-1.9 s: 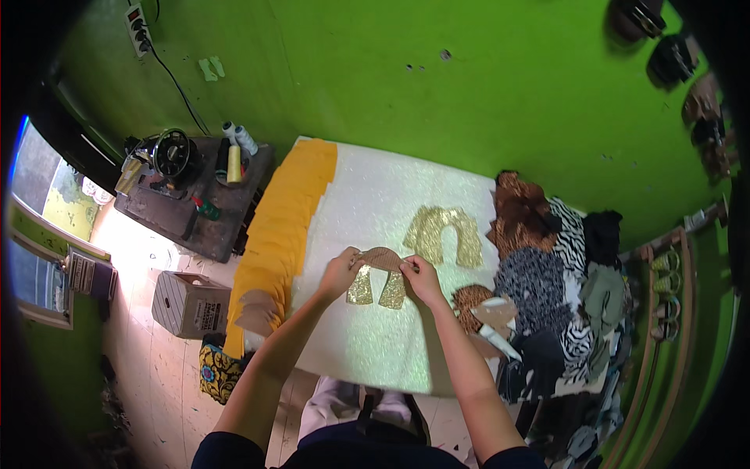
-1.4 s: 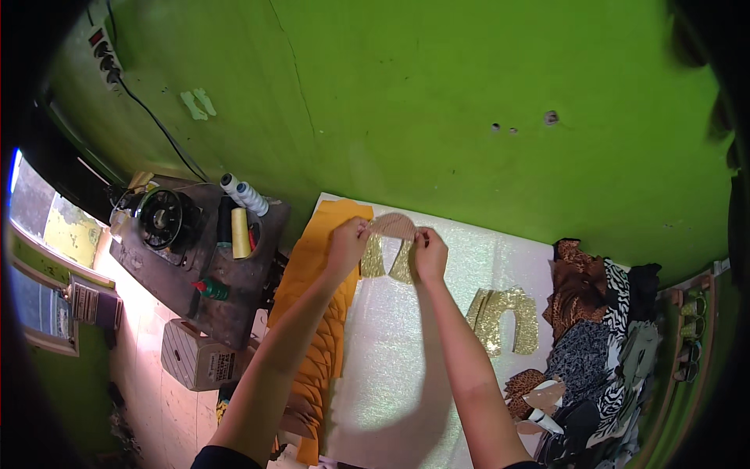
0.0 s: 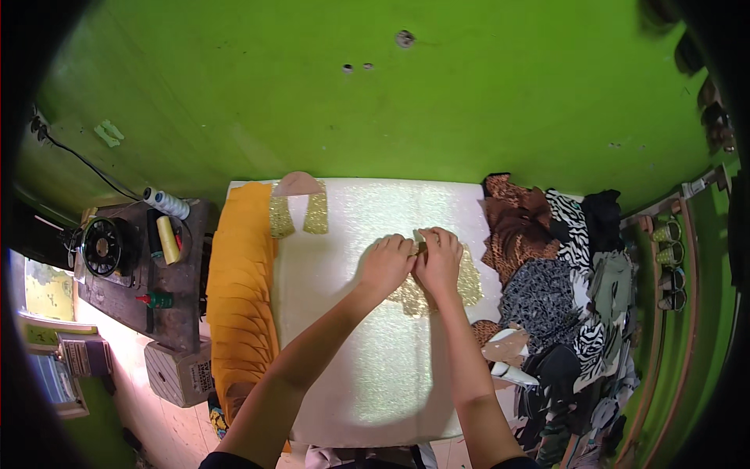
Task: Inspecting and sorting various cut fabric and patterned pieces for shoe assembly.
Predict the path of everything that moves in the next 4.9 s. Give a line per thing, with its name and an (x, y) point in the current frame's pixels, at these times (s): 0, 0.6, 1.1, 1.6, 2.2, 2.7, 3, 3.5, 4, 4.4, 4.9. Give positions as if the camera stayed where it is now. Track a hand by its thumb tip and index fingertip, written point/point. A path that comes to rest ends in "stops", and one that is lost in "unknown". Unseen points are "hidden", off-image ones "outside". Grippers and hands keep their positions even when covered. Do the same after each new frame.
gold glitter U-shaped upper: (416, 258) (447, 292) (447, 373) (415, 391) (422, 394) stops
tan half-moon toe piece: (506, 346) (506, 346) (506, 346) (506, 346) (500, 340) (502, 340) (510, 345) (484, 346) (470, 333) (422, 359) (416, 356)
left hand: (408, 255)/(407, 245) (415, 274)/(409, 269) (418, 350)/(417, 337) (399, 368)/(397, 352) (479, 357)/(477, 347) (495, 338)/(492, 323) (503, 332)/(492, 326) (474, 336)/(468, 332) (451, 335)/(446, 330) (405, 363)/(397, 363) (401, 362)/(391, 358)
right hand: (424, 251)/(423, 233) (462, 279)/(466, 270) (437, 350)/(430, 332) (433, 375)/(438, 358) (508, 328)/(518, 319) (505, 324)/(509, 318) (509, 335)/(512, 318) (492, 356)/(490, 338) (491, 330)/(494, 304) (433, 352)/(436, 346) (433, 351)/(436, 347)

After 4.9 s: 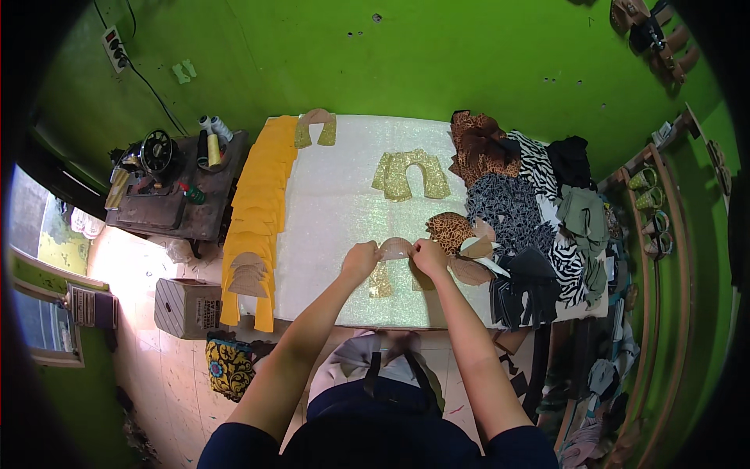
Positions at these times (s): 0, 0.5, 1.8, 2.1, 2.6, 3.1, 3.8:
gold glitter U-shaped upper: (387, 270) (387, 270) (323, 188) (311, 153) (313, 135) stops
tan half-moon toe piece: (395, 247) (385, 249) (326, 177) (314, 143) (315, 125) stops
left hand: (382, 253)/(374, 253) (381, 257)/(369, 255) (311, 188)/(308, 180) (300, 154)/(297, 145) (303, 142)/(300, 135) (375, 172)/(375, 167) (405, 160)/(401, 156)
right hand: (411, 251)/(414, 250) (383, 268)/(390, 245) (351, 183)/(352, 176) (337, 148)/(341, 140) (340, 135)/(341, 129) (397, 166)/(401, 160) (421, 167)/(423, 155)

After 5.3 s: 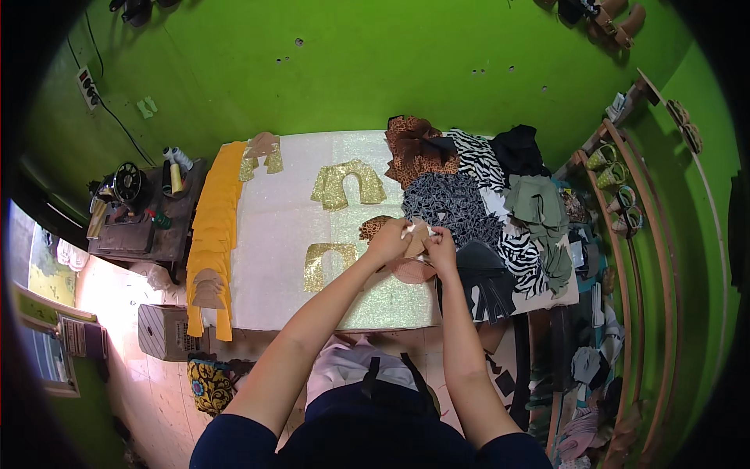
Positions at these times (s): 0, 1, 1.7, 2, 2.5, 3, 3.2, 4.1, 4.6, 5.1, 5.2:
gold glitter U-shaped upper: (327, 257) (327, 257) (327, 257) (327, 257) (327, 257) (327, 257) (327, 257) (327, 257) (319, 266) (275, 232) (265, 219)
tan half-moon toe piece: (416, 238) (400, 237) (386, 235) (357, 228) (348, 242) (331, 239) (334, 247) (329, 248) (330, 249) (281, 220) (269, 206)
tan half-moon toe piece: hidden (418, 232) (401, 233) (421, 229) stops
left hand: (408, 234)/(406, 223) (396, 238)/(396, 236) (378, 234)/(378, 231) (349, 230)/(347, 226) (336, 249)/(337, 248) (322, 247)/(324, 246) (323, 258)/(321, 256) (318, 255)/(312, 256) (316, 258)/(314, 253) (270, 229)/(268, 226) (259, 217)/(257, 215)
right hand: (424, 240)/(432, 231) (399, 232)/(402, 229) (415, 217)/(409, 229) (438, 213)/(435, 214) (361, 228)/(360, 230) (349, 245)/(351, 246) (351, 252)/(357, 251) (332, 277)/(342, 250) (346, 264)/(352, 240) (303, 223)/(306, 216) (294, 212)/(297, 200)

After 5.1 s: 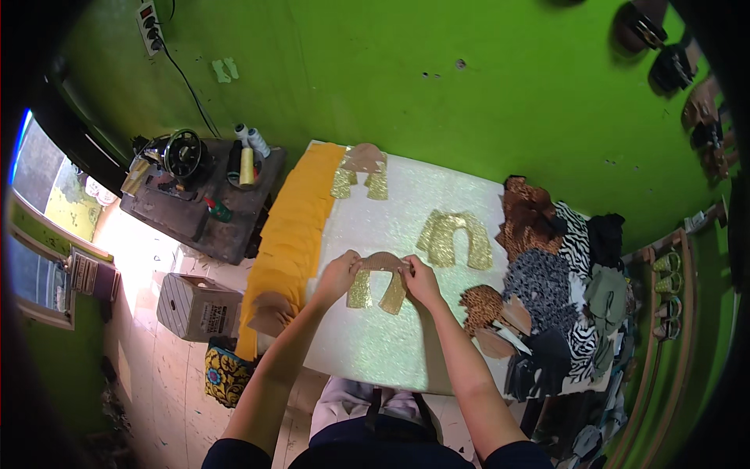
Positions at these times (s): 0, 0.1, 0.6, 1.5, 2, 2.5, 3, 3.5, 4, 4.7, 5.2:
gold glitter U-shaped upper: (375, 278) (364, 258) (355, 191) stops
tan half-moon toe piece: (381, 261) (370, 241) (361, 177) stops
gold glitter U-shaped upper: (449, 229) (449, 229) (449, 229) (449, 229) (455, 229) (467, 239) (430, 308) (419, 312) stops
tan half-moon toe piece: (517, 314) (517, 314) (517, 314) (517, 314) (517, 314) (517, 314) (517, 314) (510, 310) (510, 311) (429, 295) (425, 296)
left hand: (361, 263)/(358, 258) (349, 244)/(347, 240) (340, 184)/(339, 179) (384, 218)/(383, 206) (448, 233)/(448, 222) (457, 237)/(455, 230) (416, 289)/(412, 280) (467, 309)/(467, 292) (495, 305)/(492, 297) (412, 291)/(406, 289) (408, 296)/(401, 287)
right hand: (400, 267)/(404, 258) (391, 250)/(397, 237) (386, 192)/(394, 182) (395, 214)/(399, 196) (463, 233)/(463, 220) (474, 239)/(476, 236) (436, 292)/(433, 286) (512, 299)/(518, 287) (511, 306)/(513, 298) (443, 294)/(445, 293) (439, 301)/(447, 298)

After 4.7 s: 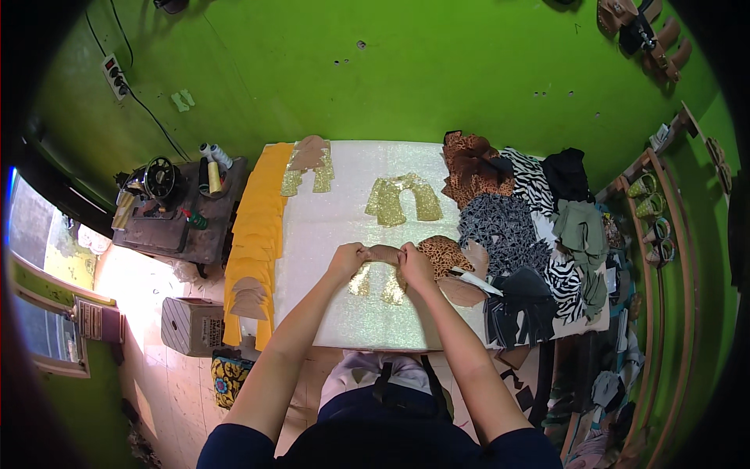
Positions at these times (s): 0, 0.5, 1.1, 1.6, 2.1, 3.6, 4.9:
gold glitter U-shaped upper: (374, 271) (374, 271) (374, 271) (366, 270) (350, 249) (300, 181) (300, 181)
tan half-moon toe piece: (383, 253) (381, 257) (382, 257) (380, 259) (354, 237) (299, 168) (299, 168)
gold glitter U-shaped upper: hidden hidden (398, 192) (398, 192) (398, 192) (386, 190) (389, 247)
left hand: (369, 255)/(366, 255) (370, 262)/(362, 255) (367, 263)/(359, 249) (368, 259)/(368, 254) (350, 243)/(347, 238) (371, 190)/(372, 179) (372, 227)/(367, 224)
right hand: (399, 252)/(403, 251) (399, 261)/(406, 256) (378, 283)/(392, 261) (394, 265)/(400, 250) (365, 234)/(366, 230) (404, 191)/(399, 177) (402, 233)/(401, 229)

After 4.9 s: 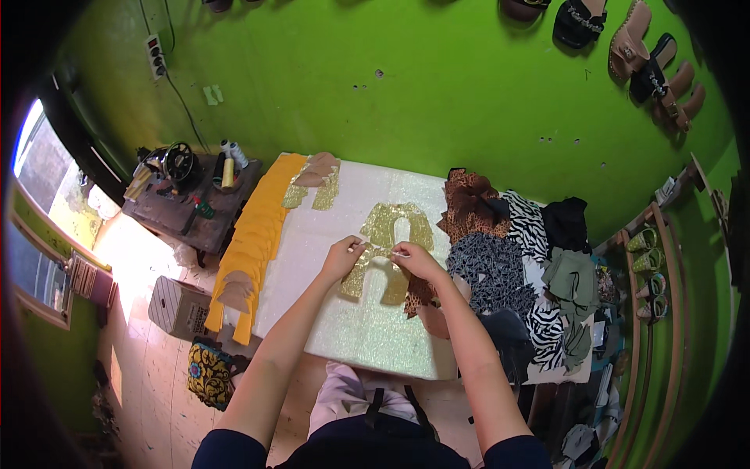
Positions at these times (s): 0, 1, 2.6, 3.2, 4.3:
gold glitter U-shaped upper: (376, 267) (369, 296) stops
tan half-moon toe piece: hidden (457, 286) (425, 287) (432, 292) (430, 298)
tan half-moon toe piece with white back: hidden hidden (428, 294) (437, 298) (486, 285)
left hand: (365, 247)/(361, 244) (429, 300)/(428, 293) (421, 292)/(423, 289) (424, 294)/(424, 289) (430, 295)/(430, 291)
right hand: (392, 257)/(392, 254) (467, 291)/(469, 290) (437, 309)/(444, 298) (449, 304)/(459, 293) (494, 284)/(491, 291)

